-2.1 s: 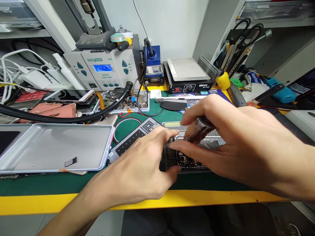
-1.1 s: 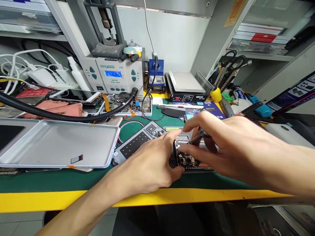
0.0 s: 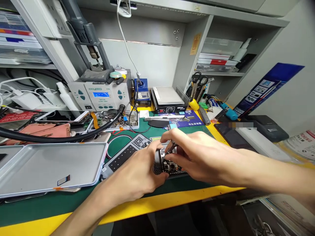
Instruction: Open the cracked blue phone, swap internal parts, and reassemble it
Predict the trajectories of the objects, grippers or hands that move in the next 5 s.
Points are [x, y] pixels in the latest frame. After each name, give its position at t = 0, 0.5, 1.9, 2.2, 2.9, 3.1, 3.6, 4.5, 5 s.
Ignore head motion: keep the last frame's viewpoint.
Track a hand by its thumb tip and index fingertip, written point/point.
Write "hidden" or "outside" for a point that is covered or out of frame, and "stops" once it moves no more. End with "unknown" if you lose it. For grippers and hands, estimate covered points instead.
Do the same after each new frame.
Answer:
precision screwdriver: [169, 147] [194, 117] [199, 128] hidden hidden hidden hidden [206, 128] [206, 128]
phone back cover: [125, 154] [125, 154] [155, 145] [207, 123] [219, 127] [216, 130] [210, 135] [208, 180] [246, 221]
left hand: [165, 172]/[173, 153] [159, 171]/[156, 138] [161, 140]/[155, 136] [239, 133]/[193, 116] [216, 121]/[202, 133] [197, 117]/[193, 131] [178, 115]/[176, 125] [191, 142]/[182, 152] [231, 190]/[245, 194]
right hand: [173, 157]/[162, 146] [220, 132]/[195, 115] [205, 130]/[198, 126] [237, 164]/[198, 144] [232, 127]/[209, 151] [228, 127]/[207, 151] [228, 127]/[204, 156] [215, 150]/[228, 204] [227, 170]/[227, 234]

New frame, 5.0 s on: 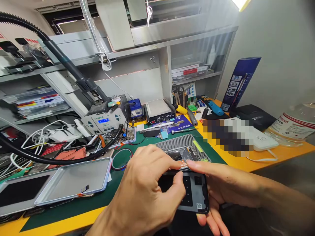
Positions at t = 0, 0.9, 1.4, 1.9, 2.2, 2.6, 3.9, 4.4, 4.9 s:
phone back cover: [187, 192] [182, 196] [179, 200] [174, 205] [174, 206] [174, 208] [176, 212] [175, 213] [179, 211]
left hand: [176, 172]/[185, 173] [176, 172]/[181, 182] [179, 177]/[181, 185] [182, 179]/[179, 186] [182, 181]/[178, 187] [184, 184]/[179, 190] [180, 185]/[179, 188] [179, 182]/[178, 187] [185, 182]/[181, 185]
right hand: [186, 160]/[186, 207] [186, 162]/[207, 225] [185, 165]/[196, 225] [186, 164]/[212, 233] [186, 168]/[212, 234] [186, 167]/outside [186, 168]/outside [189, 170]/outside [194, 167]/outside

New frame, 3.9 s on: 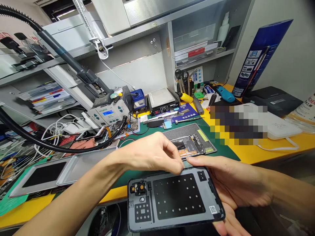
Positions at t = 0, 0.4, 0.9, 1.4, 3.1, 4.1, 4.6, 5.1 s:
phone back cover: [175, 197] [174, 198] [178, 196] [188, 165] [176, 147] stops
smartphone body: [184, 147] [184, 147] [184, 147] [184, 147] [184, 147] [184, 147] [177, 148] [177, 148]
left hand: [179, 173]/[179, 176] [178, 170]/[177, 175] [184, 170]/[181, 173] [156, 144]/[161, 154] [158, 162]/[161, 146] unknown
right hand: [189, 157]/outside [191, 159]/outside [197, 156]/[225, 233] [211, 148]/[209, 183] [200, 153]/[187, 142] [205, 151]/[192, 143] [209, 150]/[195, 141] [193, 132]/[193, 137]

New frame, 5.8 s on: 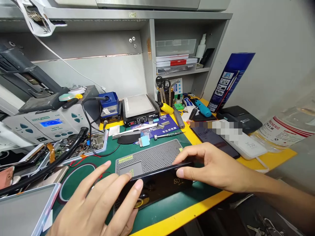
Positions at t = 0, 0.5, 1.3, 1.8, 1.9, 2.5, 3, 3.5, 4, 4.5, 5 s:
phone back cover: [158, 186] [160, 191] hidden hidden hidden hidden hidden hidden hidden hidden [166, 235]
smartphone body: [158, 184] [160, 189] [134, 193] [127, 206] [126, 209] outside outside outside outside hidden outside
left hand: [128, 196]/[139, 187] [123, 199]/[138, 200] [135, 197]/[135, 201] [113, 217]/[119, 222] [113, 222]/[119, 228] outside outside outside unknown
right hand: [175, 173]/[174, 171] [175, 189]/[175, 183] [160, 228]/[150, 220] outside outside outside/[156, 220] outside/[167, 209] outside outside unknown

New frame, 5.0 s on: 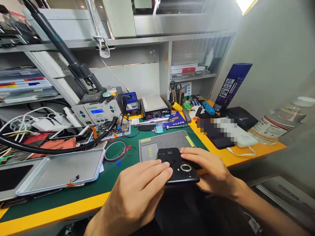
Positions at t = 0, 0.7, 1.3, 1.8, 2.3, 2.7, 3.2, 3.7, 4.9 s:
phone back cover: [177, 165] [176, 165] [175, 165] [192, 161] [185, 151] [178, 151] [168, 151] [175, 149] [193, 137]
smartphone body: [177, 168] [176, 167] [175, 167] [192, 163] [185, 154] [178, 153] [168, 153] [175, 151] [192, 139]
left hand: [160, 181]/[173, 174] [160, 188]/[175, 178] [167, 185]/[176, 174] [182, 162]/[189, 158] [171, 154]/[176, 154] [165, 155]/[169, 153] [155, 155]/[162, 151] [165, 155]/[173, 153] [184, 145]/[191, 140]
right hand: [190, 169]/[182, 159] [199, 181]/[194, 180] [191, 184]/[185, 181] [202, 174]/[197, 171] [210, 162]/[204, 159] [192, 157]/[187, 153] [184, 157]/[179, 152] [187, 156]/[180, 153] [204, 144]/[201, 137]

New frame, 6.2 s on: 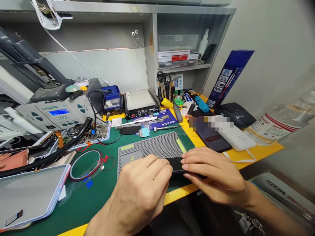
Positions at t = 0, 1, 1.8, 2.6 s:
phone back cover: [176, 165] [177, 167] [163, 165] [150, 168]
smartphone body: [176, 167] [177, 168] [163, 168] [150, 170]
left hand: [167, 173]/[173, 174] [166, 174]/[173, 176] [137, 180]/[142, 174] [135, 184]/[140, 179]
right hand: [189, 173]/[184, 171] [203, 173]/[196, 173] unknown

